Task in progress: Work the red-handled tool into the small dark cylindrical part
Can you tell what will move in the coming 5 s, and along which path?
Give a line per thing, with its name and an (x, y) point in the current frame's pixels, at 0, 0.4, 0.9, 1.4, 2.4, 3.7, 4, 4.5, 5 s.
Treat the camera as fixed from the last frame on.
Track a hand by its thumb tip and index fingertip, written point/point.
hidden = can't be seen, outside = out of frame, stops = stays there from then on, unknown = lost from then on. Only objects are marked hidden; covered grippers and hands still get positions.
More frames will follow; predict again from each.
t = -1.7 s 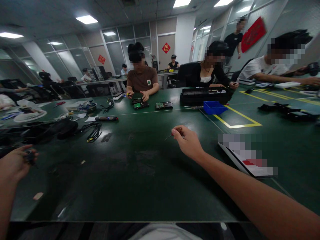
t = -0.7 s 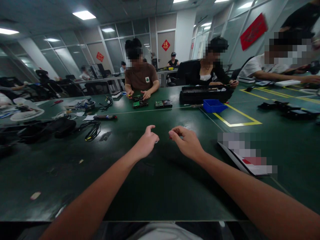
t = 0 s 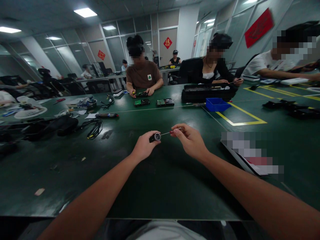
red-handled screwdriver: (171, 133) (171, 134) (171, 134) (172, 134) (178, 129) (173, 134) (173, 134) (175, 130) (180, 127)
right hand: (174, 130)/(171, 130) (171, 131)/(173, 135) (170, 133)/(171, 133) (173, 130)/(170, 132) (182, 120)/(181, 126) (175, 129)/(173, 133) (176, 129)/(171, 128) (179, 123)/(177, 126) (185, 120)/(183, 123)

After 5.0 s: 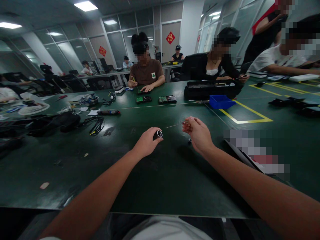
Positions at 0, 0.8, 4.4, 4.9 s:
red-handled screwdriver: (182, 124) (196, 111) (184, 119) (184, 119)
small round metal cap: (190, 141) (195, 135) hidden hidden
left hand: (162, 138)/(163, 132) (197, 138)/(193, 135) unknown
right hand: (189, 116)/(186, 120) (205, 107)/(199, 108) (190, 114)/(186, 115) (189, 114)/(186, 116)

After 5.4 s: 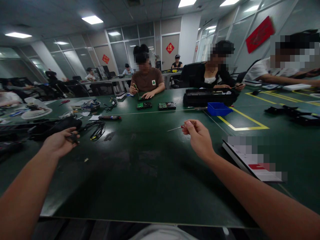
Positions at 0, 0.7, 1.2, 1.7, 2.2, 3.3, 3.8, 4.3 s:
red-handled screwdriver: (182, 127) (182, 133) (176, 136) stops
small dark cylindrical part: (73, 137) (159, 140) stops
left hand: (74, 136)/(76, 131) (163, 145)/(164, 135) stops
right hand: (187, 122)/(184, 123) (185, 125)/(182, 130) (179, 130)/(176, 132) (176, 136)/(174, 136) (178, 133)/(172, 134) (178, 128)/(176, 134) (175, 132)/(174, 136) (179, 131)/(177, 128)

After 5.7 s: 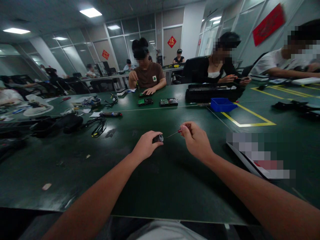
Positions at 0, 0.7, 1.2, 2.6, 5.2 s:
small dark cylindrical part: (158, 139) (160, 140) (153, 132) (107, 131) (32, 153)
left hand: (162, 143)/(163, 134) (163, 145)/(165, 137) (159, 132)/(158, 129) (116, 123)/(114, 125) (36, 150)/(35, 144)

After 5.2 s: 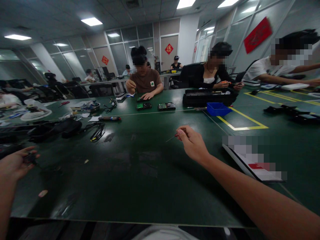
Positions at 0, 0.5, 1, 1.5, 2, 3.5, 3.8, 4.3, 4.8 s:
small dark cylindrical part: (30, 159) (29, 159) (34, 155) (39, 151) (114, 133) (160, 142) stops
right hand: (179, 130)/(176, 133) (178, 130)/(176, 133) (178, 130)/(176, 133) (177, 131)/(175, 134) (173, 137)/(171, 134) (180, 131)/(178, 132) (174, 134)/(181, 141) (176, 135)/(174, 138) (178, 133)/(175, 130)

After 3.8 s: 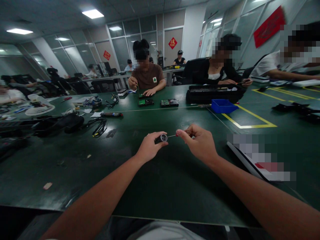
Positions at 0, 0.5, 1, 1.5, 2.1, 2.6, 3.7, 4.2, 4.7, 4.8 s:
red-handled screwdriver: (178, 135) (177, 135) (178, 134) (182, 131) (180, 131) (180, 132) (177, 135) (181, 131) stops
right hand: (177, 130)/(185, 138) (179, 132)/(177, 134) (181, 130)/(178, 127) (187, 122)/(185, 126) (185, 125)/(182, 128) (183, 125)/(181, 130) (180, 131)/(175, 131) (185, 123)/(182, 128) (183, 124)/(181, 129) (183, 125)/(180, 129)

